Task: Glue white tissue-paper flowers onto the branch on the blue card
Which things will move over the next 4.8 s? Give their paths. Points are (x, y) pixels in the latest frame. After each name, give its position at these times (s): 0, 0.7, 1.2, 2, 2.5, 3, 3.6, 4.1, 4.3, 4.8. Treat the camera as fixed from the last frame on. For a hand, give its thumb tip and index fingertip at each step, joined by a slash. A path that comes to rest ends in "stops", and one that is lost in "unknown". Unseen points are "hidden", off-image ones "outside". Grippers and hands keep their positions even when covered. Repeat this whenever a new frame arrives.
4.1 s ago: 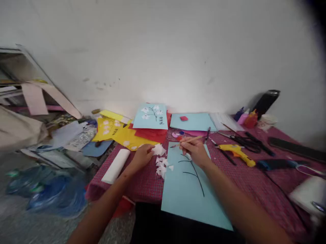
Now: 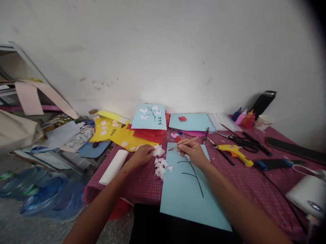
wooden pencil: (184, 144) (190, 139) (191, 144) (187, 140) stops
white tissue-paper piece: hidden (160, 139) (178, 143) (169, 139) (172, 142) (174, 142) (175, 145) stops
left hand: (152, 153)/(154, 155) (159, 141)/(158, 141) (179, 148)/(181, 143) (172, 140)/(172, 139) (170, 142)/(174, 141) (175, 143)/(177, 142) (175, 143)/(178, 142) (177, 144)/(179, 145) stops
right hand: (179, 145)/(178, 145) (188, 138)/(184, 135) (182, 144)/(183, 142) (186, 137)/(182, 139) (186, 137)/(183, 140) (187, 136)/(185, 139) (184, 139)/(182, 140) stops

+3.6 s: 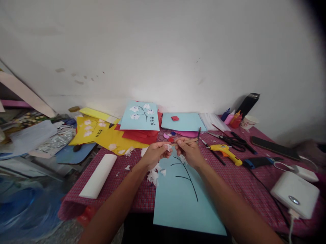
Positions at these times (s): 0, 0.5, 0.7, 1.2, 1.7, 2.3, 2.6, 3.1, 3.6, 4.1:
wooden pencil: (184, 142) (183, 140) (183, 141) (183, 142) (182, 141) (177, 149) (182, 144) stops
white tissue-paper piece: (169, 148) (170, 148) (169, 147) (171, 148) (170, 148) (162, 159) (154, 160) hidden hidden hidden
left hand: (169, 146)/(172, 145) (171, 147)/(173, 148) (170, 146)/(173, 146) (171, 147)/(174, 146) (169, 147)/(173, 143) (164, 157)/(169, 154) (153, 160)/(158, 156) (142, 157)/(146, 153) (144, 156)/(149, 155) (147, 158)/(149, 160)
right hand: (179, 142)/(176, 142) (178, 142)/(176, 142) (178, 143)/(177, 143) (177, 144)/(177, 144) (177, 144)/(175, 142) (171, 148)/(170, 153) (179, 142)/(177, 146) (178, 142)/(177, 146) stops

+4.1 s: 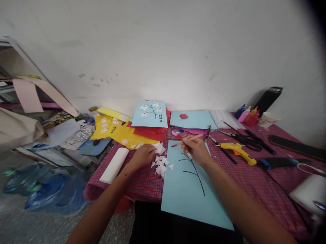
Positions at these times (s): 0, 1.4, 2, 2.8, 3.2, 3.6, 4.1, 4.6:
wooden pencil: (187, 141) (191, 137) (192, 137) (190, 136) (191, 136) (192, 135) (190, 136) (187, 140)
white tissue-paper piece: hidden (174, 140) (175, 138) (175, 139) (177, 142) (180, 142) (182, 145) (176, 146)
left hand: (155, 152)/(157, 155) (172, 138)/(168, 140) (175, 140)/(173, 136) (175, 139)/(174, 137) (178, 141)/(177, 140) (181, 143)/(180, 144) (182, 145)/(182, 144) (176, 148)/(177, 145)
right hand: (183, 138)/(183, 142) (188, 135)/(187, 138) (189, 133)/(187, 138) (184, 137)/(184, 138) (184, 138)/(183, 137) (186, 138)/(185, 136) (185, 137)/(185, 139) (181, 141)/(180, 143)

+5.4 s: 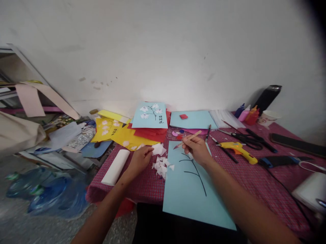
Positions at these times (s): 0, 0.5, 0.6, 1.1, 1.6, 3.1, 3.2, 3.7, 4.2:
wooden pencil: (187, 140) (187, 140) (188, 140) (187, 141) (187, 140) (193, 136) stops
white tissue-paper piece: hidden hidden hidden hidden (155, 143) (176, 138) (176, 138) (176, 140) (179, 143)
left hand: (151, 153)/(155, 151) (155, 151)/(157, 154) (155, 150)/(156, 154) (154, 151)/(156, 152) (153, 144)/(152, 145) (175, 138)/(174, 135) (176, 138)/(174, 136) (177, 139)/(175, 137) (180, 141)/(179, 140)
right hand: (184, 139)/(184, 142) (184, 139)/(183, 142) (184, 139)/(183, 141) (184, 140)/(183, 142) (184, 139)/(183, 141) (189, 134)/(189, 136) (189, 135)/(189, 136) (186, 137)/(185, 138) (186, 136)/(186, 141)

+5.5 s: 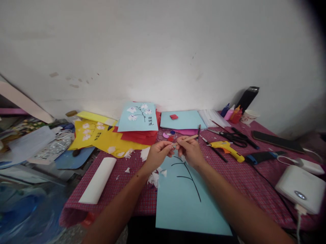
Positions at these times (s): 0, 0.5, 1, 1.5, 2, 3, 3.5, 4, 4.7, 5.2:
wooden pencil: (184, 141) (185, 141) (185, 142) (183, 143) (180, 144) stops
white tissue-paper piece: (174, 146) (171, 147) (150, 155) hidden hidden hidden hidden hidden hidden hidden
left hand: (173, 146)/(174, 145) (170, 146)/(171, 147) (149, 154)/(152, 155) (141, 157)/(145, 156) (145, 154)/(147, 157) (145, 154)/(144, 158) unknown

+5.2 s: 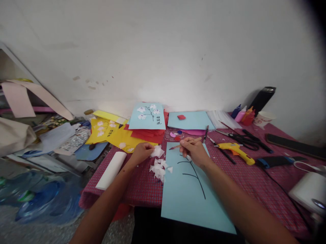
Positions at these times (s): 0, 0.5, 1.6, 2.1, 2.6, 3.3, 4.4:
white tissue-paper piece: hidden hidden hidden hidden hidden (158, 148) (168, 137)
left hand: (153, 149)/(154, 151) (155, 151)/(157, 152) (153, 145)/(154, 146) (156, 149)/(158, 148) (154, 152)/(160, 149) (155, 150)/(156, 146) (167, 134)/(164, 132)
right hand: (181, 141)/(183, 145) (181, 141)/(183, 145) (181, 141)/(182, 145) (181, 142)/(182, 145) (181, 142)/(182, 146) (181, 142)/(182, 146) (186, 138)/(184, 138)

